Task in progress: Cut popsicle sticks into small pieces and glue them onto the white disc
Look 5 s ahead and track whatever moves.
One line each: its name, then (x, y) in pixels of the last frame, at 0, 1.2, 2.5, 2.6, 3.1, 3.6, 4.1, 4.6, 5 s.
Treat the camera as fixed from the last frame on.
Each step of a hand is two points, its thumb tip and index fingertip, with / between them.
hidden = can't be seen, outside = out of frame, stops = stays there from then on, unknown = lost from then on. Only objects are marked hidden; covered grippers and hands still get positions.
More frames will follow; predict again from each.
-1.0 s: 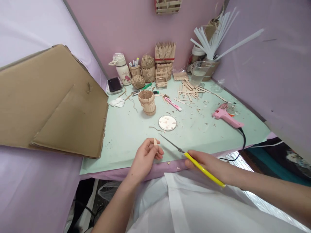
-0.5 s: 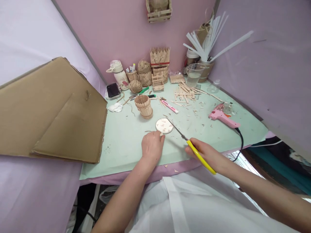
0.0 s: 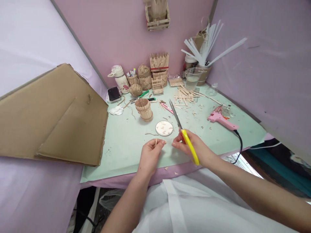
scissors with red and yellow handles: (183, 131) (182, 129) (176, 138) (175, 139) (174, 155) (174, 157) (174, 157) (177, 159) (182, 161)
small popsicle stick piece: (156, 142) (159, 144) (130, 134) (136, 138) (154, 147) (156, 146) (157, 147) (158, 149) (161, 153)
left hand: (164, 140)/(164, 145) (167, 143)/(167, 146) (132, 135)/(136, 133) (138, 138)/(142, 137) (156, 148)/(158, 148) (159, 147)/(159, 149) (160, 148)/(161, 151) (161, 150)/(163, 153) (160, 152)/(165, 155)
right hand: (172, 142)/(178, 142) (172, 141)/(177, 138) (171, 146)/(177, 146) (170, 150)/(177, 148) (173, 171)/(180, 162) (174, 172)/(179, 168) (174, 170)/(179, 170) (173, 168)/(184, 169) (180, 171)/(188, 172)

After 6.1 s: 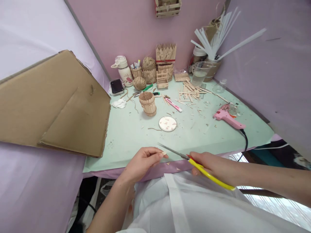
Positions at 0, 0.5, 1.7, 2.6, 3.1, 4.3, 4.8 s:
scissors with red and yellow handles: (191, 160) (186, 153) (185, 156) (186, 156) (187, 158) (191, 160) (195, 164)
small popsicle stick piece: (162, 154) (160, 145) (162, 149) (165, 149) (163, 150) (165, 152) (165, 156)
left hand: (165, 153)/(169, 158) (161, 146)/(165, 145) (164, 150)/(166, 151) (166, 151)/(168, 151) (165, 151)/(167, 152) (166, 155)/(170, 154) (169, 159)/(171, 159)
right hand: (191, 167)/(197, 171) (181, 161)/(194, 164) (184, 167)/(188, 161) (187, 166)/(191, 166) (187, 169)/(192, 164) (192, 174)/(198, 166) (199, 172)/(202, 172)

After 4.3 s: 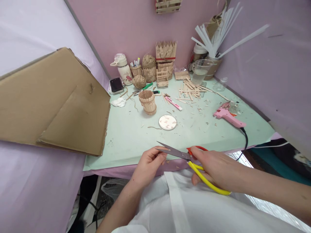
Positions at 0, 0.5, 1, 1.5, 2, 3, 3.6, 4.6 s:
scissors with red and yellow handles: (191, 159) (194, 162) (190, 154) (189, 157) (190, 159) (191, 161) (189, 147) (176, 134)
left hand: (165, 153)/(170, 152) (168, 157)/(171, 157) (165, 150)/(168, 151) (163, 157)/(168, 155) (164, 159)/(169, 157) (166, 160)/(169, 158) (165, 148)/(168, 152) (158, 148)/(162, 156)
right hand: (191, 172)/(197, 164) (198, 170)/(202, 170) (191, 164)/(197, 164) (191, 171)/(194, 161) (192, 172)/(195, 162) (194, 173)/(197, 166) (187, 157)/(196, 157) (160, 143)/(169, 140)

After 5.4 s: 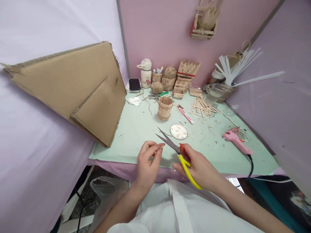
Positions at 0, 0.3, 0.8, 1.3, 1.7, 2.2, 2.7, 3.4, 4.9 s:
scissors with red and yellow handles: (180, 154) (176, 155) (174, 158) (174, 157) (174, 159) (174, 158) (174, 157) (174, 162) (180, 157)
small popsicle stick piece: (162, 145) (159, 143) (156, 142) (156, 142) (155, 143) (155, 142) (156, 143) (156, 143) (160, 145)
left hand: (161, 149)/(165, 146) (155, 147)/(160, 145) (153, 148)/(158, 145) (154, 147)/(158, 145) (153, 148)/(158, 145) (155, 147)/(159, 143) (154, 149)/(159, 146) (154, 150)/(158, 144) (161, 147)/(155, 134)
right hand: (174, 163)/(182, 157) (174, 166)/(179, 158) (170, 167)/(180, 166) (169, 169)/(178, 163) (169, 169)/(179, 167) (170, 170)/(179, 167) (170, 169)/(178, 162) (170, 174)/(180, 173) (176, 164)/(183, 169)

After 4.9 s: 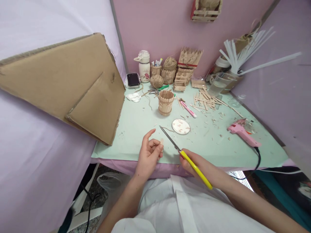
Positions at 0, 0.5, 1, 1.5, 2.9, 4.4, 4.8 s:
scissors with red and yellow handles: (182, 153) (181, 155) (180, 156) (180, 156) (179, 154) (186, 147) (174, 142)
small popsicle stick piece: (161, 142) (160, 140) (164, 143) (164, 143) (165, 145) hidden (157, 116)
left hand: (162, 144)/(156, 131) (162, 142)/(163, 142) (166, 142)/(165, 146) (166, 142)/(165, 146) (166, 142)/(165, 145) (159, 113)/(158, 113) (160, 116)/(156, 113)
right hand: (179, 160)/(186, 165) (177, 166)/(186, 167) (178, 168)/(187, 169) (177, 166)/(185, 169) (174, 162)/(183, 166) (190, 154)/(189, 146) (177, 149)/(179, 142)

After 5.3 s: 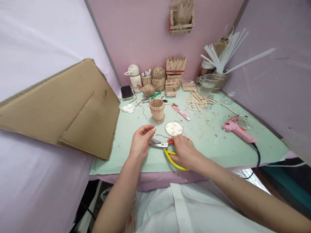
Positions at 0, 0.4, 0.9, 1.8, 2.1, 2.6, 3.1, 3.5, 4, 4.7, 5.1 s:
pink hot glue gun: (238, 131) (238, 131) (238, 131) (238, 131) (238, 131) (238, 131) (238, 128) (233, 127) (233, 120) (187, 142) (189, 144)
small popsicle stick piece: (155, 128) (160, 132) (165, 148) (165, 148) (159, 147) (145, 140) (155, 138) (154, 139) (156, 136) stops
left hand: (156, 129)/(154, 127) (161, 133)/(157, 128) (164, 149)/(159, 145) (166, 150)/(166, 146) (160, 147)/(159, 146) (144, 140)/(143, 138) (155, 138)/(154, 136) (155, 140)/(152, 138) (155, 136)/(152, 134) stops
right hand: (171, 152)/(172, 145) (172, 146)/(172, 140) (166, 147)/(167, 150) (174, 148)/(169, 144) (174, 156)/(173, 141) (175, 154)/(169, 144) (228, 127)/(231, 124) (229, 128)/(237, 125) (232, 122)/(225, 121) (196, 148)/(181, 149) (196, 149)/(184, 153)

